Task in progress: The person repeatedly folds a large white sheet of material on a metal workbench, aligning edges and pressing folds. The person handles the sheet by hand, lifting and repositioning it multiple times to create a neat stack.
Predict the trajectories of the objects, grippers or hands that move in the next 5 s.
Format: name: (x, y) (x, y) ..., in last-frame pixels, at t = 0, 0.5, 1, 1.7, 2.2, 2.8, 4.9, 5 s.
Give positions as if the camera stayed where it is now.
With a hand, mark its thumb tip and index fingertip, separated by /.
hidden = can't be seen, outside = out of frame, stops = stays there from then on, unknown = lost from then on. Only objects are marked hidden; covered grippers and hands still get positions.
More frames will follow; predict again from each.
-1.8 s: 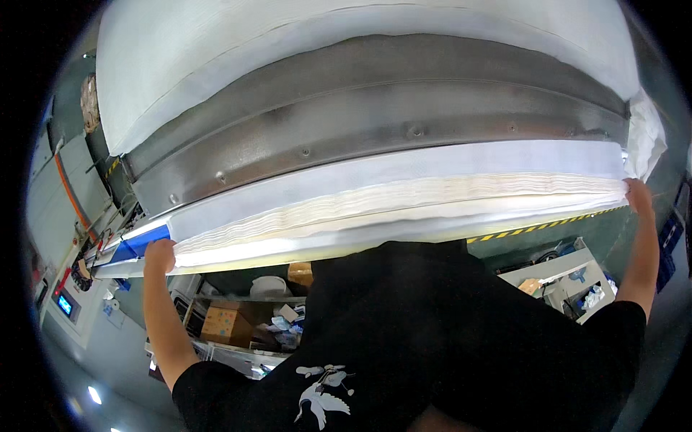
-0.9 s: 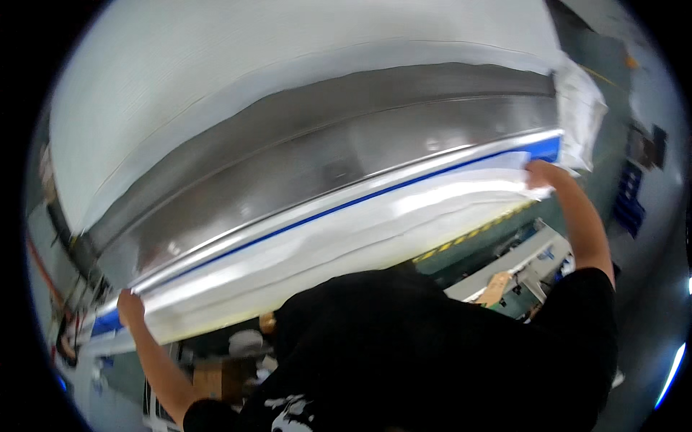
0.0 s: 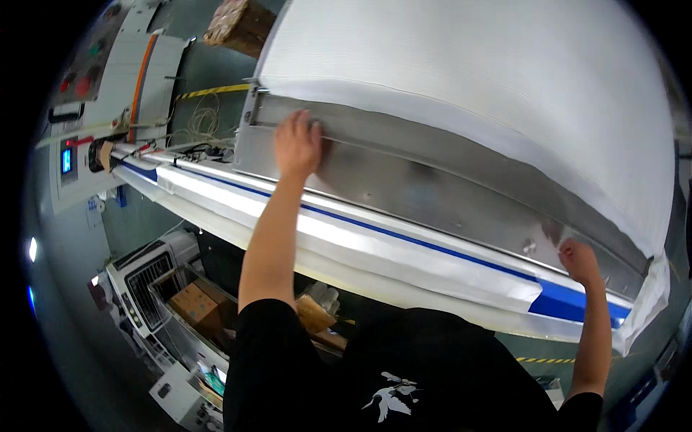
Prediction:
white pleated sheet stack: hidden hidden hidden hidden (364, 79) (368, 80) (377, 97) (426, 109)
left hand: (316, 128)/(307, 113) (290, 98)/(277, 88) (280, 94)/(278, 95) (282, 108)/(275, 99) (292, 91)/(290, 65) (295, 90)/(293, 68) (290, 107)/(289, 92) (285, 109)/(291, 84)
right hand: (563, 256)/(565, 254) (356, 144)/(362, 137) (328, 110)/(334, 108) (311, 59)/(316, 58) (313, 52)/(318, 49) (314, 52)/(320, 49) (309, 64)/(317, 61) (352, 88)/(362, 89)

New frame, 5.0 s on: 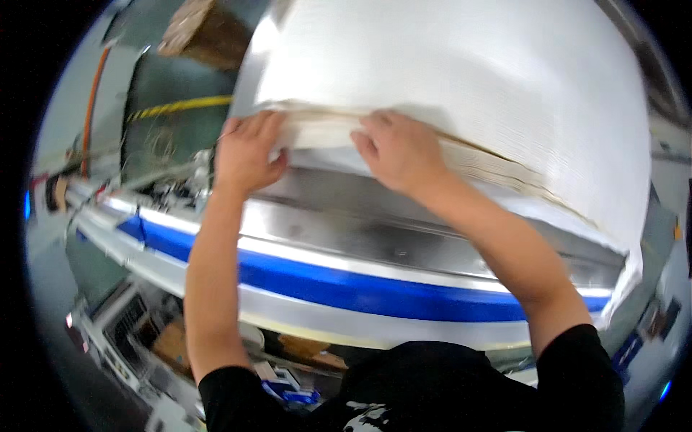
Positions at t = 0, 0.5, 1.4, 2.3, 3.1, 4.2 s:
white pleated sheet stack: (449, 160) (510, 192) (523, 212) (470, 307) (453, 304) (331, 291)
left hand: (277, 152)/(284, 120) (257, 129)/(265, 118) (215, 135)/(217, 126) (224, 281)/(226, 278) (215, 231)/(208, 224) (326, 175)/(313, 158)
right hand: (367, 133)/(375, 131) (600, 217)/(594, 227) (624, 260)/(624, 252) (606, 317)/(604, 314) (582, 328)/(583, 321) (505, 224)/(507, 220)

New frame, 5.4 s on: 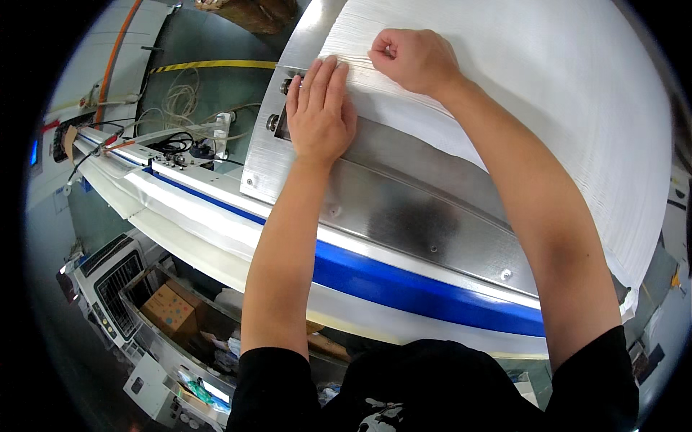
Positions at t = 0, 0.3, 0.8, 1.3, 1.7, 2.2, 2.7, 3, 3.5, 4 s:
white pleated sheet stack: (443, 110) (445, 112) (445, 114) (447, 115) (449, 119) (495, 162) (562, 217) (572, 231) (568, 238) (599, 258)
left hand: (344, 95)/(344, 63) (340, 100)/(343, 70) (346, 97)/(346, 65) (346, 100)/(348, 75) (344, 103)/(349, 70) (322, 123)/(330, 100) (305, 91)/(315, 80) (248, 82)/(247, 78) (233, 97)/(235, 87) (195, 105)/(216, 91)
right hand: (376, 53)/(382, 51) (378, 53)/(381, 51) (380, 50)/(383, 50) (378, 52)/(385, 49) (378, 60)/(386, 52) (416, 127)/(420, 116) (617, 252)/(608, 258) (625, 265)/(619, 270) (624, 293)/(624, 285) (639, 316)/(642, 306)

